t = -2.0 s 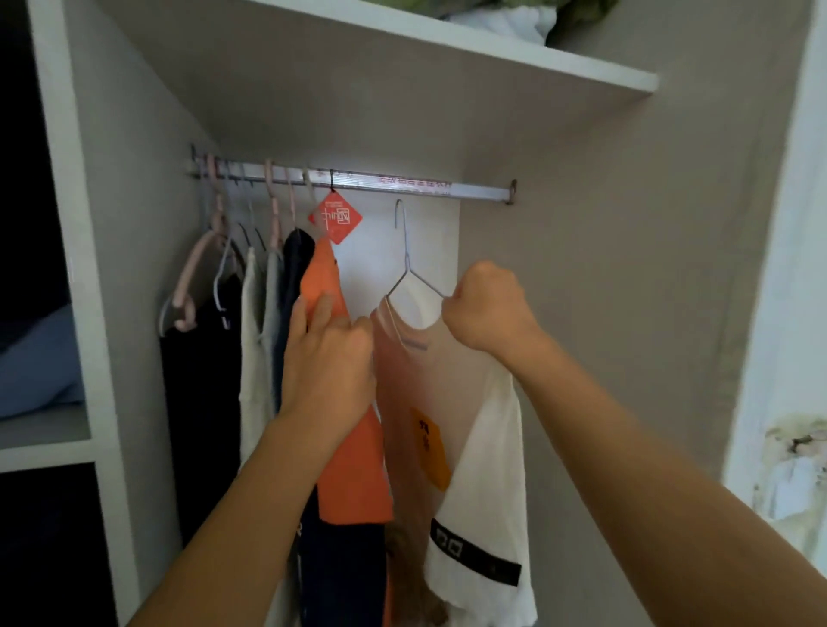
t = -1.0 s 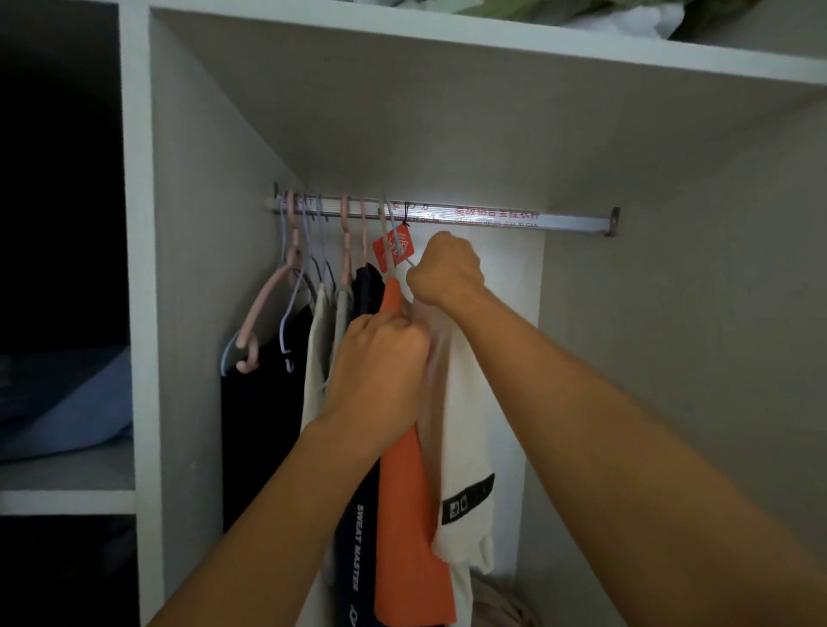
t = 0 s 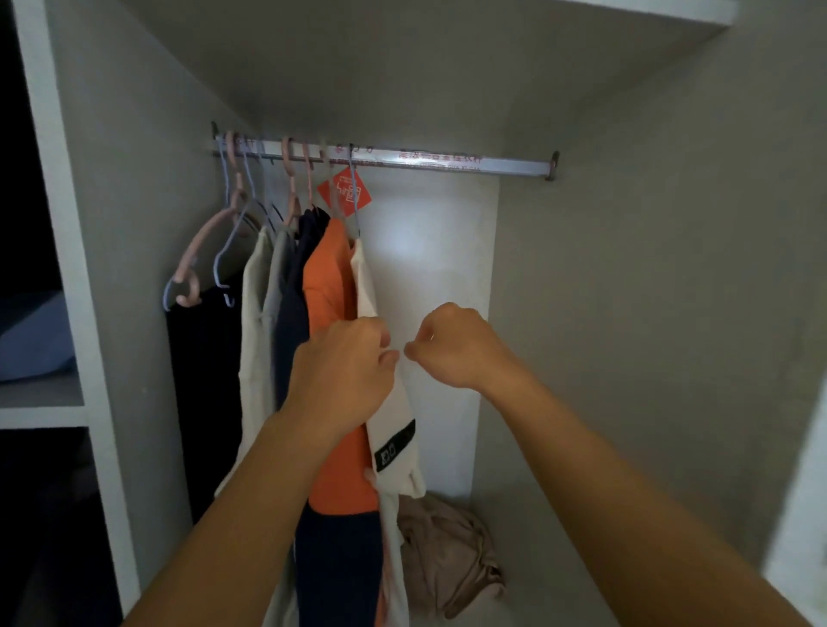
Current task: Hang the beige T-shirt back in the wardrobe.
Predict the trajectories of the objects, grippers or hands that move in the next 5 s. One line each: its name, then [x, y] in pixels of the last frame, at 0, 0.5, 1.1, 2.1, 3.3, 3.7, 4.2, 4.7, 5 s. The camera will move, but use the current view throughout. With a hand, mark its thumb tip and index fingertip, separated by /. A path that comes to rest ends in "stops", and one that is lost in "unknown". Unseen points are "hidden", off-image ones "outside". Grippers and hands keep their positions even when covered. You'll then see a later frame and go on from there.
left hand: [395, 339]/[387, 337] [465, 582]/[467, 516] unknown
right hand: [417, 347]/[432, 362] [558, 623]/[574, 563] unknown

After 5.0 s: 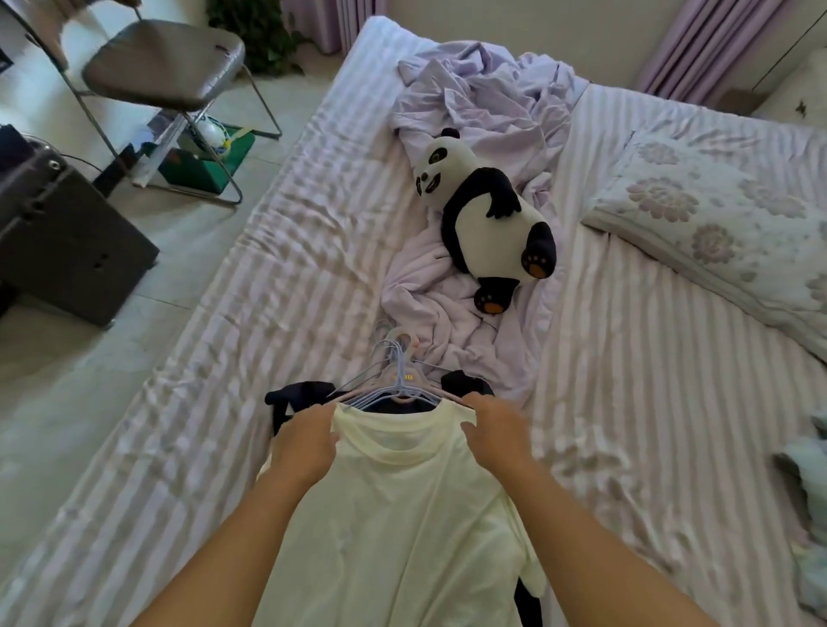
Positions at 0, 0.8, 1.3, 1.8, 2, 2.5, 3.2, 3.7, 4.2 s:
plain cream T-shirt on hanger: [398, 524] [397, 525] [396, 528] [401, 598] outside outside hidden hidden hidden
left hand: [336, 431]/[342, 408] [332, 423]/[327, 414] [319, 449]/[327, 433] [296, 618]/outside outside unknown
right hand: [463, 420]/[465, 402] [455, 418]/[456, 414] [461, 434]/[463, 434] [506, 573]/[505, 576] outside unknown

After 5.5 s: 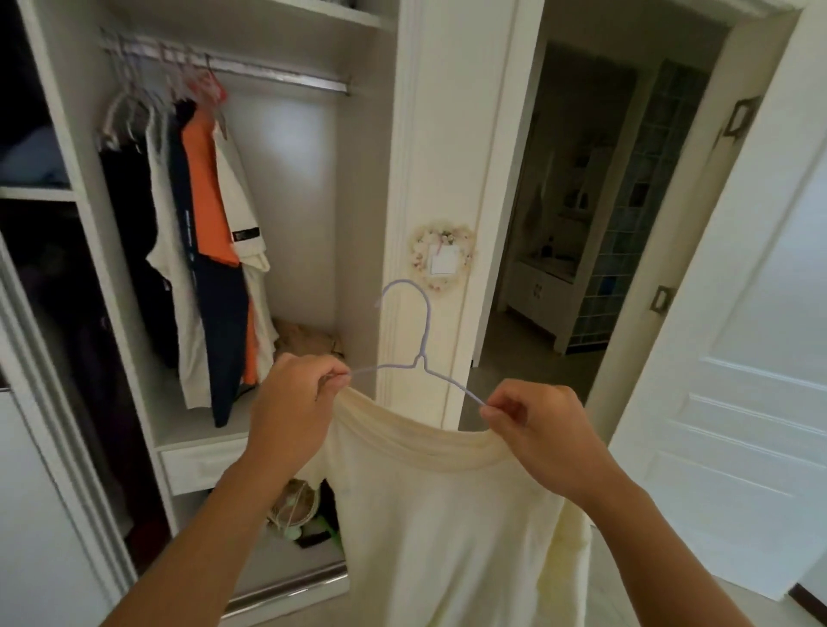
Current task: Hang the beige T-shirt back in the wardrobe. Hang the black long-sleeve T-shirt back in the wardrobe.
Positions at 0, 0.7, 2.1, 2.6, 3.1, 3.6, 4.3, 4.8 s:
plain cream T-shirt on hanger: [446, 537] [346, 352] [238, 197] [245, 183] [241, 201] [240, 212] stops
left hand: [342, 371]/[354, 378] [279, 258]/[284, 258] [222, 146]/[225, 153] [218, 149]/[223, 153] [221, 144]/[222, 153] [239, 166]/[237, 166] [290, 273]/[297, 262] [349, 327]/[374, 305]
right hand: [481, 409]/[482, 419] [378, 287]/[382, 301] [251, 124]/[250, 120] [242, 95]/[243, 95] [232, 125]/[234, 126] [249, 177]/[262, 184] [300, 267]/[312, 259] [365, 334]/[386, 324]

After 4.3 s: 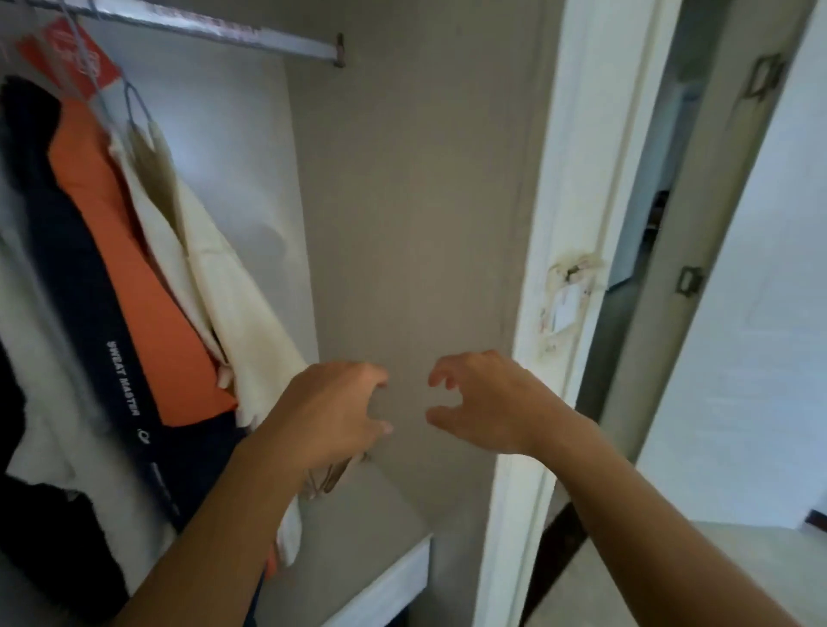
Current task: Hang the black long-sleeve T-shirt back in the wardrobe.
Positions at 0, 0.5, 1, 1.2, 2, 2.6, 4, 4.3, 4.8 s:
left hand: [398, 422]/[390, 388] [663, 561]/[652, 473] outside unknown
right hand: [423, 408]/[424, 377] [745, 587]/[732, 526] unknown

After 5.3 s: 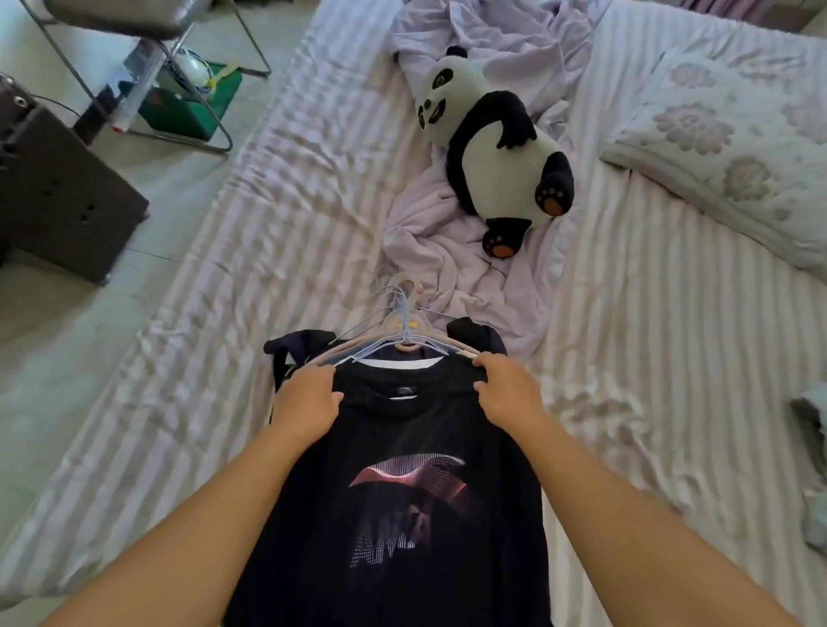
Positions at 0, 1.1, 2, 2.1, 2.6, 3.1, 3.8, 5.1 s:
black long-sleeve T-shirt on hanger: [398, 498] [403, 505] outside outside hidden hidden hidden hidden
left hand: [342, 391]/[335, 377] [332, 393]/[333, 380] outside unknown
right hand: [478, 381]/[475, 359] [462, 384]/[461, 368] outside outside unknown

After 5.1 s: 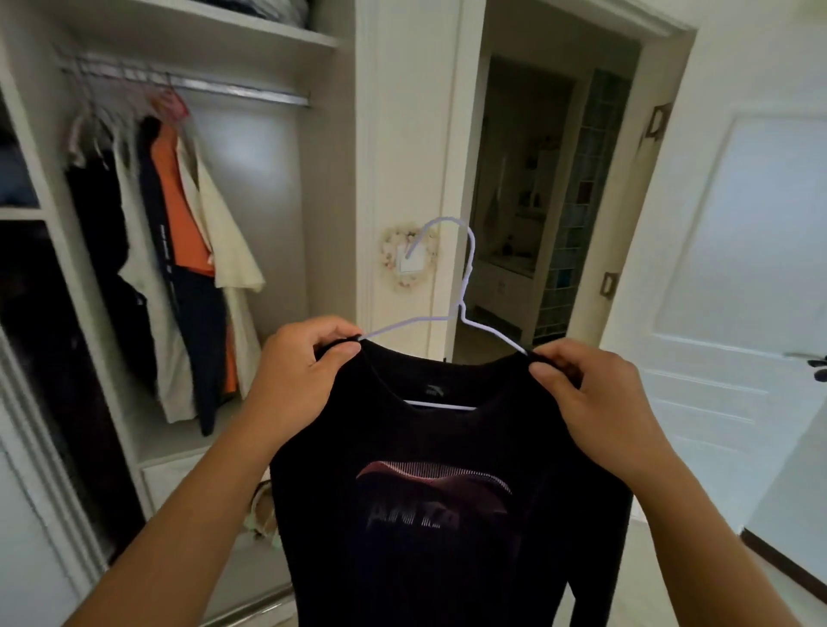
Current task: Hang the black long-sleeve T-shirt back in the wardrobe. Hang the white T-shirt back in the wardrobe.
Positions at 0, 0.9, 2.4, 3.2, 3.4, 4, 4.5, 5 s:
black long-sleeve T-shirt on hanger: [439, 504] [286, 340] [242, 216] [225, 221] [223, 224] [224, 254] stops
left hand: [353, 344]/[369, 340] [228, 244]/[237, 244] [215, 169]/[211, 169] [191, 170]/[192, 173] [195, 167]/[195, 169] [232, 201]/[227, 192] [265, 269]/[267, 256] [338, 311]/[349, 298]
right hand: [530, 363]/[518, 359] [308, 255]/[310, 262] [230, 133]/[234, 132] [202, 133]/[206, 138] [206, 135]/[209, 143] [246, 208]/[243, 200] [286, 268]/[289, 265] [353, 315]/[366, 312]

